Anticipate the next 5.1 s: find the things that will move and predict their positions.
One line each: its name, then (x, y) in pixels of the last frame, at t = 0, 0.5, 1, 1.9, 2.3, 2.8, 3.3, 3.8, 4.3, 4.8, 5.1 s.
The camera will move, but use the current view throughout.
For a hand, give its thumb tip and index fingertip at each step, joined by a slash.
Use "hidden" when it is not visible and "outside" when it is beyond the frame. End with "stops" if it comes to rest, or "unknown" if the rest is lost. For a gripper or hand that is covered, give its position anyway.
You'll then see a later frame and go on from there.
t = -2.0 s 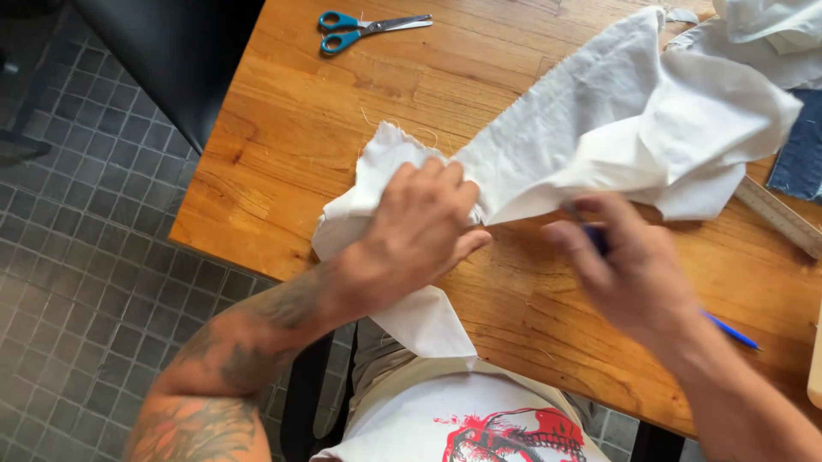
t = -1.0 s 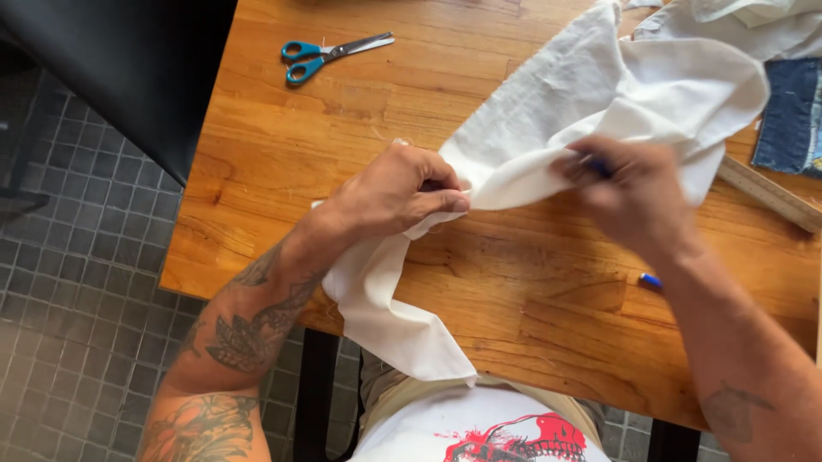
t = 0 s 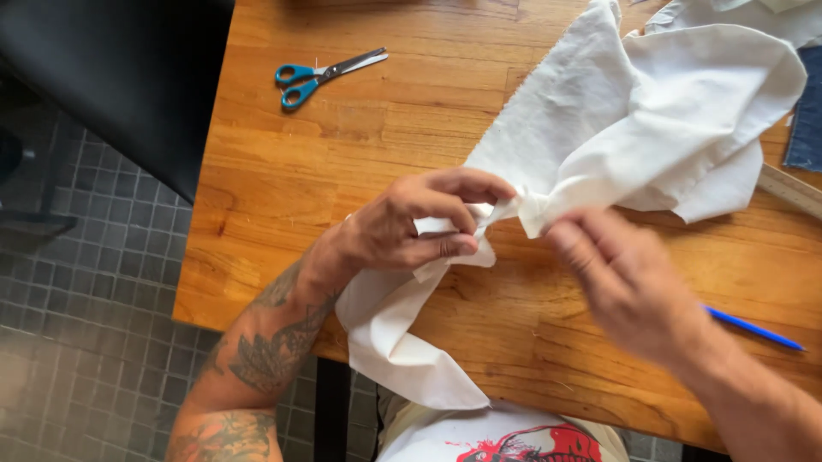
white fabric strip: (378, 300) (382, 314) (380, 320) stops
large white cloth: (642, 122) (625, 130) (622, 135) (624, 136) stops
blue thread snips: (580, 204) (521, 261) (520, 260) (520, 256) (519, 257) (526, 262) (516, 258) stops
left hand: (473, 249)/(472, 247) (482, 245)/(468, 245) (478, 237)/(467, 245) (464, 248)/(450, 259) (464, 249)/(457, 258) (459, 252)/(451, 262) (457, 256)/(449, 265) (449, 261)/(457, 266) (455, 260)/(457, 262) (451, 258)/(473, 259) (450, 258)/(454, 261)
right hand: (560, 231)/(549, 244) (505, 263)/(516, 281) (501, 254)/(530, 286) (503, 251)/(534, 283) stops

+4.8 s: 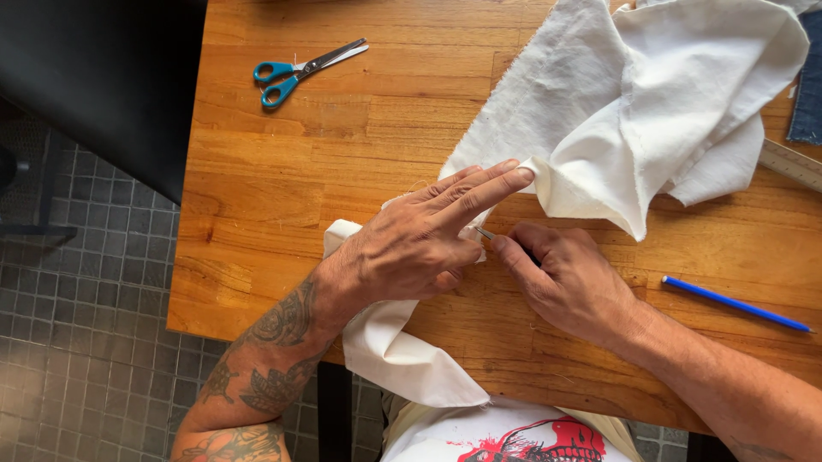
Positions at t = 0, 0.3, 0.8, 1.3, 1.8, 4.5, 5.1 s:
white fabric strip: (375, 323) (375, 324) (375, 324) (375, 346) (377, 309) (512, 27) (426, 221)
large white cloth: (624, 118) (625, 118) (624, 117) (627, 113) (670, 87) outside outside
blue thread snips: (516, 248) (514, 248) (516, 249) (602, 194) (738, 143) hidden (606, 215)
left hand: (445, 254)/(467, 254) (445, 253)/(448, 257) (442, 255)/(460, 255) (469, 242)/(463, 242) (480, 262)/(480, 262) (263, 86)/(260, 92) (355, 174)/(334, 160)
right hand: (497, 240)/(533, 272) (498, 240)/(535, 271) (500, 241)/(531, 271) (558, 181)/(586, 211) (675, 123)/(692, 133) unknown

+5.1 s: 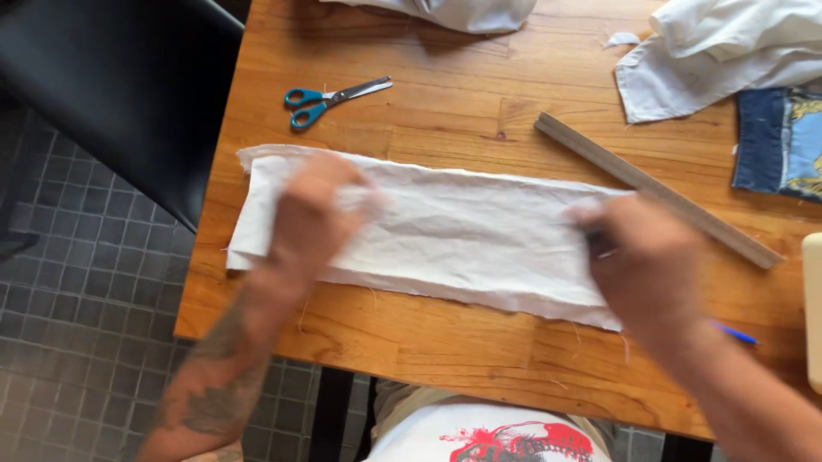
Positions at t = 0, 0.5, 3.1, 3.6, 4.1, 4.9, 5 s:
white fabric strip: (443, 237) (448, 232) (454, 221) stops
blue thread snips: (598, 240) (523, 265) (707, 151) (704, 155) (714, 152) (720, 163) (720, 163)
triangular scale ruler: (658, 190) (658, 190) (658, 190) (658, 190) (658, 190) (581, 184) (583, 183)
left hand: (376, 193)/(360, 179) (438, 280)/(430, 178) outside unknown
right hand: (575, 211)/(603, 237) (508, 256)/(526, 198) (697, 155)/(711, 140) (697, 157)/(711, 140) (704, 156)/(703, 153) (603, 195)/(578, 194) (605, 195)/(581, 195)

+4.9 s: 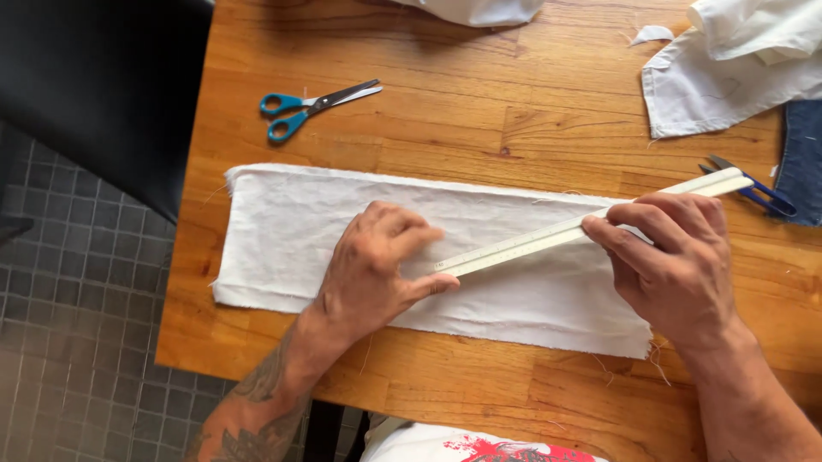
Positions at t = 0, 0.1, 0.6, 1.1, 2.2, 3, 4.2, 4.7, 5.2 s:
white fabric strip: (443, 254) (443, 254) (443, 254) (443, 254) (443, 254) (443, 254) (435, 274) (409, 269) (406, 282)
triangular scale ruler: (591, 225) (592, 225) (586, 213) (592, 218) (576, 148) stops
left hand: (458, 278)/(437, 234) (458, 279)/(443, 250) (445, 240)/(440, 194) (309, 247)/(272, 172) (323, 295)/(277, 242) (349, 237)/(301, 170) (269, 220)/(249, 217) (264, 209)/(279, 195) (283, 231)/(274, 226)
right hand: (615, 226)/(587, 225) (618, 225)/(591, 226) (598, 219)/(597, 213) (601, 223)/(601, 215) (548, 344)/(594, 266) (531, 250)/(589, 179) (274, 212)/(272, 155) (280, 223)/(279, 209) (295, 235)/(253, 181)

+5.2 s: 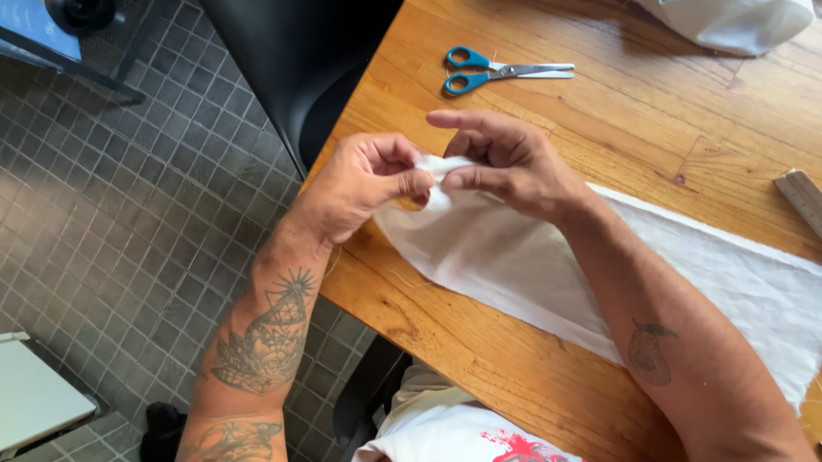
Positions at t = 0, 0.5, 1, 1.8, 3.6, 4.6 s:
white fabric strip: (565, 269) (565, 272) (568, 273) (617, 203) (620, 225) (611, 234)
blue thread snips: outside outside outside outside outside (599, 404)
left hand: (436, 180)/(426, 173) (439, 166)/(433, 161) (445, 183)/(442, 181) (517, 269)/(521, 273) (552, 359)/(536, 345) (578, 378)/(559, 361)
right hand: (448, 188)/(432, 123) (451, 198)/(430, 136) (455, 201)/(453, 173) (693, 322)/(674, 306) outside (610, 416)/outside

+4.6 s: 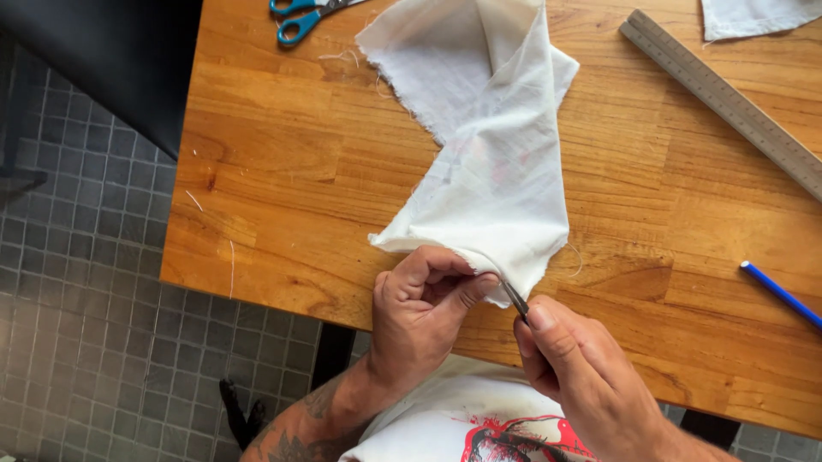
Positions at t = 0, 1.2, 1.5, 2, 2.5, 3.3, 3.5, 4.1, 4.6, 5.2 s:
white fabric strip: (495, 135) (498, 142) (506, 140) (513, 137) (512, 145) stops
blue thread snips: (516, 300) (517, 295) (520, 293) (570, 321) (534, 305) (528, 295) (527, 294) (543, 282) (557, 271) (571, 282)
left hand: (493, 284)/(472, 274) (494, 285)/(449, 273) (496, 287)/(458, 274) (501, 282)/(462, 272) (511, 294)/(469, 282) (513, 299)/(472, 286) (512, 301)/(474, 289) (504, 294)/(468, 282) (501, 299)/(472, 279) (497, 298)/(488, 289)
right hand: (535, 310)/(542, 367) (536, 307)/(539, 355) (535, 307)/(538, 353) (575, 297)/(555, 346) (557, 323)/(562, 372) (547, 313)/(553, 359) (545, 311)/(553, 356) (553, 314)/(555, 343) (513, 282)/(513, 283) (530, 278)/(529, 280)

